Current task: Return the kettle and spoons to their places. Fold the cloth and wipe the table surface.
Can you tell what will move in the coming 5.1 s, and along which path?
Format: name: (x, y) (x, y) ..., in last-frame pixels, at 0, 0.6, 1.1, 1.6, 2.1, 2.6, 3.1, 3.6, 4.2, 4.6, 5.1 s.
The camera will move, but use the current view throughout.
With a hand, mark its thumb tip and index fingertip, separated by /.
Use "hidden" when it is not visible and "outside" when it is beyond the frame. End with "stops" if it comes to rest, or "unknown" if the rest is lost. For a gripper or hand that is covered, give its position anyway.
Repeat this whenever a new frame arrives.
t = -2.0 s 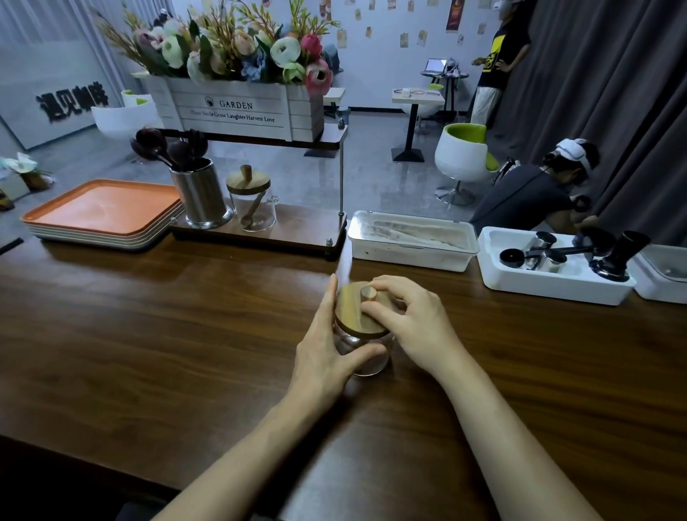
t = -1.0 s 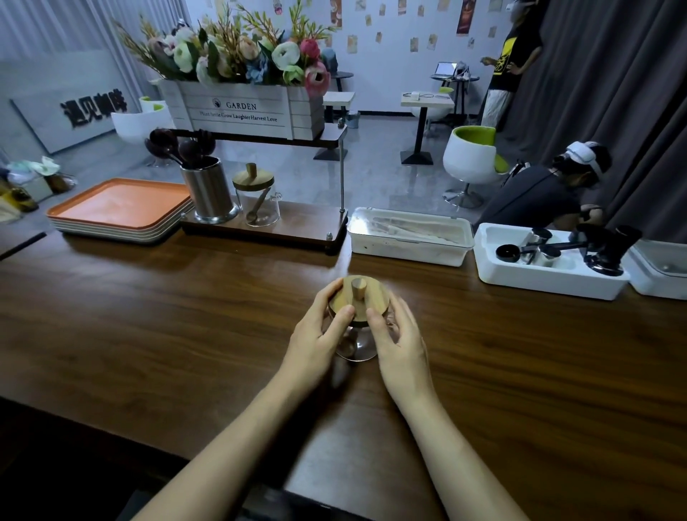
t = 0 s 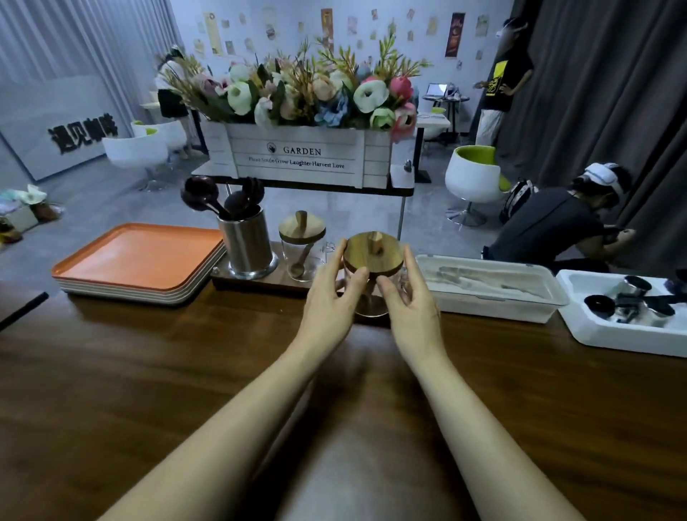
glass jar with wooden lid and spoon: (371, 274) (365, 252) stops
left hand: (364, 269)/(346, 237) (359, 262)/(349, 231) (361, 262)/(347, 233) (356, 322)/(344, 292) (672, 518)/(668, 457) outside outside outside/(543, 477) (513, 472)/(524, 460) (508, 444)/(500, 456) (503, 435)/(481, 453)
right hand: (379, 278)/(404, 244) (366, 245)/(391, 220) (371, 250)/(388, 227) (422, 297)/(432, 274) outside outside outside (601, 482)/(574, 448) (566, 496)/(533, 459) (563, 462)/(611, 487) (559, 491)/(558, 469)

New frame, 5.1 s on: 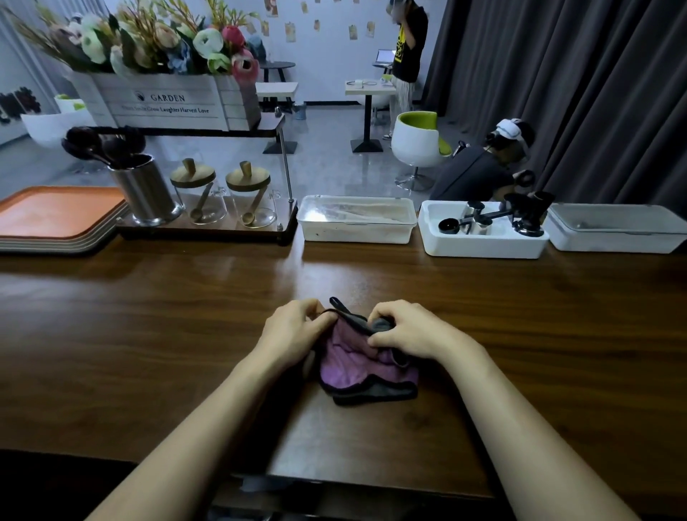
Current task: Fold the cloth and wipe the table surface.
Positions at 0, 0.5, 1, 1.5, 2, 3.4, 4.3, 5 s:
purple and gray cloth: (363, 359) (358, 311) (354, 349) (356, 356) (357, 352) (361, 351) (342, 375) (349, 373)
left hand: (334, 312)/(317, 326) (325, 256)/(323, 258) (339, 348)/(325, 355) (337, 316)/(327, 286) (312, 277)/(319, 274) (322, 290)/(318, 287) (271, 364)/(274, 361) (326, 352)/(328, 327)
right hand: (364, 341)/(368, 329) (386, 255)/(391, 255) (382, 359)/(397, 372) (364, 345)/(374, 300) (401, 296)/(387, 284) (404, 297)/(401, 295) (398, 392)/(398, 389) (370, 372)/(372, 338)

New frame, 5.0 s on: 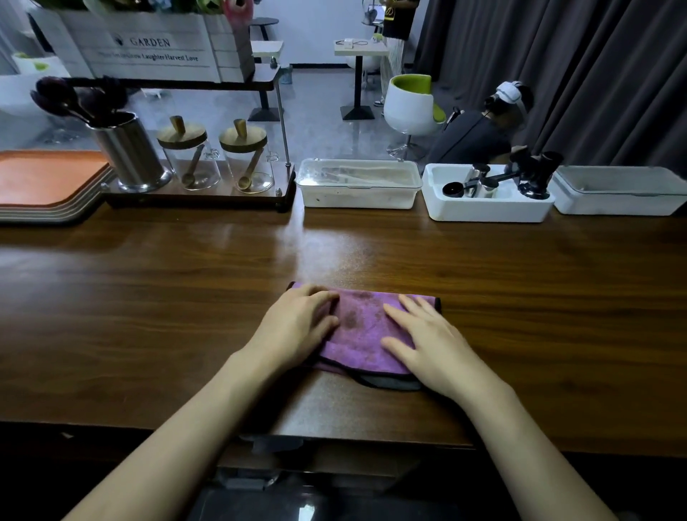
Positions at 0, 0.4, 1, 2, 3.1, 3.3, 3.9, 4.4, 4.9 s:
purple and gray cloth: (363, 334) (364, 314) (351, 311) (350, 307) (347, 312) (348, 313) (348, 310) (348, 332) (343, 343)
left hand: (336, 316)/(336, 291) (341, 296)/(333, 260) (314, 300)/(315, 285) (303, 284)/(309, 250) (285, 286)/(292, 264) (304, 317)/(307, 301) (335, 332)/(331, 317) (298, 342)/(303, 338) (303, 349)/(293, 329)
right hand: (382, 334)/(382, 301) (377, 324)/(386, 289) (379, 338)/(379, 334) (393, 365)/(381, 333) (374, 381)/(373, 362) (381, 359)/(372, 339) (366, 373)/(367, 324) (360, 363)/(352, 330) (337, 280)/(339, 278)

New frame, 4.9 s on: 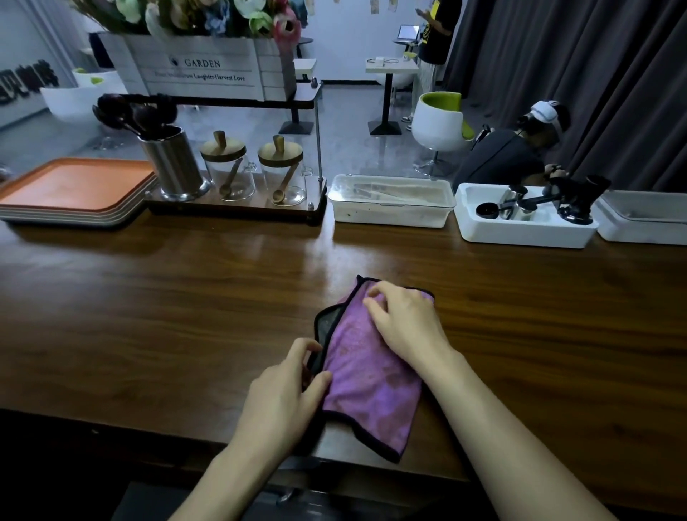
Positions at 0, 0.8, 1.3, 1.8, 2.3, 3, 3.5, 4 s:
purple and gray cloth: (371, 364) (360, 352) (360, 340) (337, 332) (361, 365) (370, 336) (368, 322) (370, 321)
left hand: (331, 368)/(321, 346) (318, 394)/(340, 365) (333, 375)/(340, 341) (293, 377)/(305, 352) (339, 461)/(336, 399) (329, 342)/(327, 338) (341, 290)/(332, 271) (361, 333)/(373, 311)
right hand: (368, 299)/(368, 297) (360, 361)/(354, 350) (382, 410)/(369, 366) (345, 393)/(332, 351) (389, 479)/(387, 424) (404, 358)/(412, 359) (410, 297)/(422, 304) (384, 324)/(381, 292)

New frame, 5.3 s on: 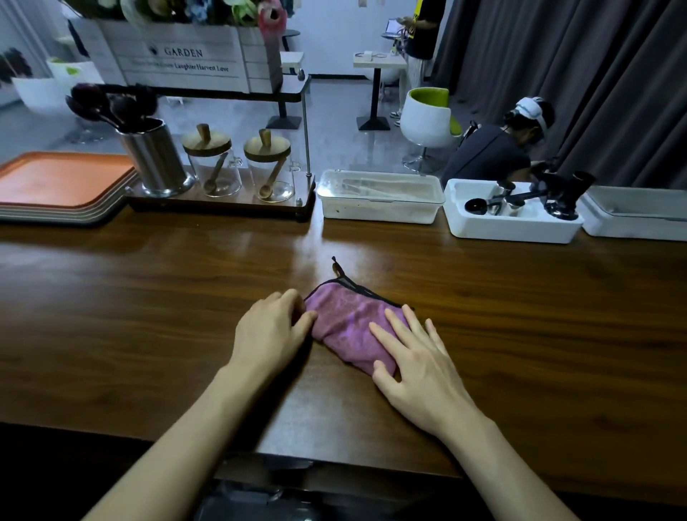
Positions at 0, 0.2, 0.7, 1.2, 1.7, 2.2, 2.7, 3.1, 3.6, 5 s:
left hand: (313, 311)/(298, 315) (307, 312)/(300, 312) (316, 318)/(323, 303) (334, 320)/(357, 295) (360, 380)/(350, 356) (337, 329)/(340, 329) (340, 319)/(341, 319) (338, 351)/(344, 321) (336, 319)/(322, 326) (335, 336)/(339, 309)
right hand: (374, 358)/(371, 315) (374, 356)/(369, 315) (358, 356)/(368, 319) (358, 382)/(357, 353) (381, 373)/(373, 358) (376, 361)/(375, 345) (384, 329)/(380, 322) (373, 356)/(376, 313) (382, 327)/(384, 319) (370, 335)/(368, 302)

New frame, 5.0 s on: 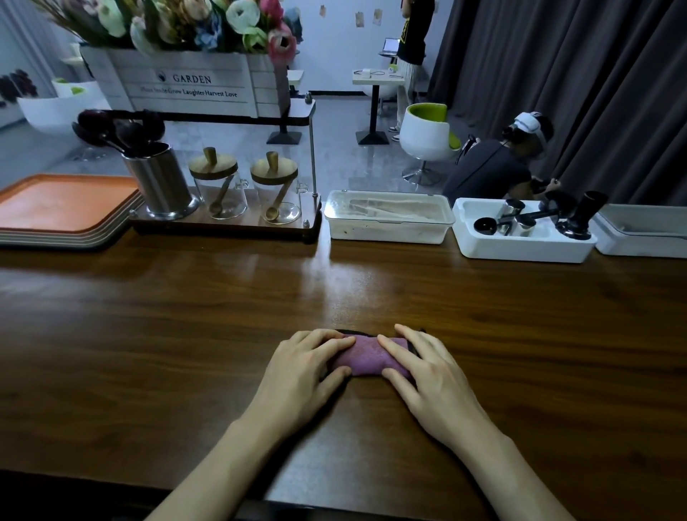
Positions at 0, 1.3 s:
purple and gray cloth: (367, 353) (398, 259)
left hand: (348, 367)/(351, 338) (383, 264)/(383, 250)
right hand: (385, 366)/(381, 330) (414, 269)/(414, 249)

